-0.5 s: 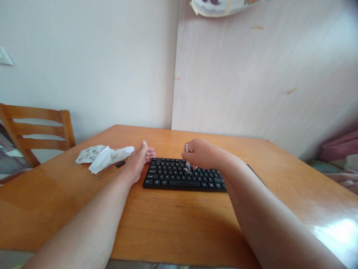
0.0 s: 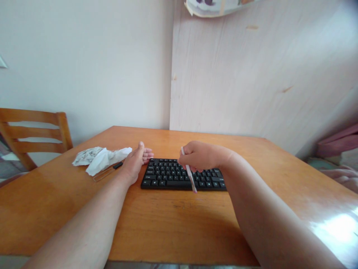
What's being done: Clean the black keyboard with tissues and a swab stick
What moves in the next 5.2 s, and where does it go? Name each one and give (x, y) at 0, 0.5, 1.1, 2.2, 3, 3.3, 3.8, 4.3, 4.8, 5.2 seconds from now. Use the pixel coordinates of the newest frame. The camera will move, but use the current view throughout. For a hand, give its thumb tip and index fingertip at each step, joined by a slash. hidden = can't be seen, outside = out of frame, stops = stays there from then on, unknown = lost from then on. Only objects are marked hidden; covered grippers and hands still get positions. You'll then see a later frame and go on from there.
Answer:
small white-handled cleaning brush: (189, 170) (187, 147) (190, 159) (192, 143) (199, 153) (199, 156) (202, 162) (205, 167) (212, 175) (208, 151)
right hand: (182, 163)/(188, 170) (186, 145)/(188, 152) (189, 155)/(194, 164) (189, 140)/(191, 144) (200, 154)/(198, 157) (199, 156)/(197, 160) (203, 160)/(203, 166) (205, 163)/(206, 170) (209, 164)/(213, 172) (209, 150)/(207, 154)

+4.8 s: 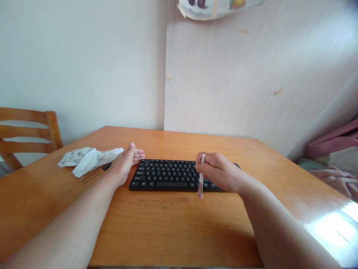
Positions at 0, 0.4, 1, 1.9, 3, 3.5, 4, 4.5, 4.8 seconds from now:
small white-handled cleaning brush: (201, 176) (199, 152) (198, 161) (201, 174) (204, 163) (206, 171) (208, 153) (212, 160) (215, 164)
right hand: (199, 166)/(202, 173) (199, 151)/(198, 155) (198, 157)/(200, 165) (200, 163)/(203, 171) (204, 157)/(207, 166) (204, 161)/(210, 170) (208, 149)/(207, 155) (210, 155)/(213, 162) (214, 152)/(215, 160)

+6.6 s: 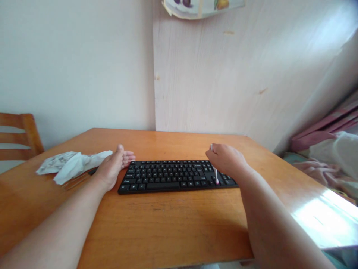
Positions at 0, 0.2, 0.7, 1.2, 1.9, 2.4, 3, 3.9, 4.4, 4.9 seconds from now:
small white-handled cleaning brush: (214, 166) (195, 169) (141, 171) (134, 149) (144, 145) (134, 145) (136, 160) (133, 163) (137, 160) (132, 161)
left hand: (122, 145)/(134, 155) (123, 145)/(134, 154) (124, 146)/(136, 155) (109, 141)/(130, 153) (86, 145)/(121, 147) (112, 142)/(131, 152) (125, 147)/(132, 149) (114, 146)/(119, 148) (113, 144)/(130, 148) (120, 145)/(127, 147)
right hand: (210, 153)/(212, 159) (192, 157)/(196, 166) (138, 162)/(143, 169) (134, 144)/(140, 147) (149, 140)/(150, 143) (134, 145)/(138, 143) (134, 162)/(137, 164) (133, 167)/(135, 170) (135, 163)/(138, 166) (130, 163)/(134, 170)

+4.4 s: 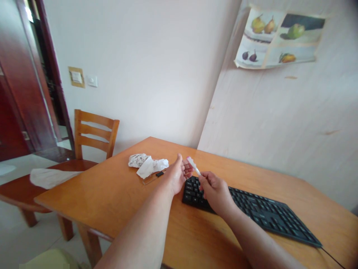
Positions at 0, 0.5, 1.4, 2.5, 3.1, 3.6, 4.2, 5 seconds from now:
left hand: (181, 155)/(192, 161) (190, 158)/(193, 160) (188, 157)/(190, 160) stops

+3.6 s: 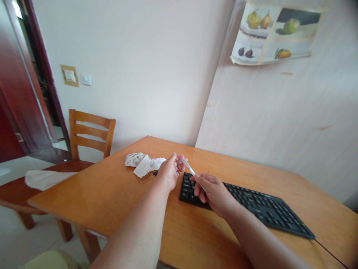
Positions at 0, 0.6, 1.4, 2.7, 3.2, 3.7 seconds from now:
small white-handled cleaning brush: (194, 174) (197, 174) (201, 172) (252, 163) (330, 204) (335, 216)
right hand: (196, 175)/(193, 182) (195, 176)/(196, 181) (198, 174)/(198, 178) (245, 166)/(243, 170) (325, 205)/(321, 211) (337, 218)/(334, 221)

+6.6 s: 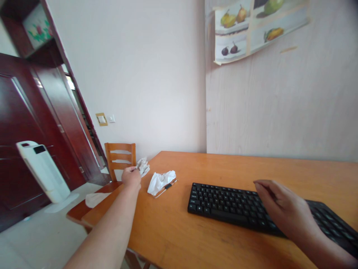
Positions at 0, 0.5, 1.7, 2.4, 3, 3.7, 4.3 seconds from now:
crumpled dirt-stained tissue: hidden (224, 197) (251, 195) (207, 190) (197, 189) (244, 194) (302, 200)
right hand: (256, 188)/(255, 186) (245, 199)/(250, 171) (251, 199)/(245, 189) (215, 194)/(209, 191) (202, 192)/(195, 186) (254, 201)/(239, 192) (312, 207)/(294, 198)

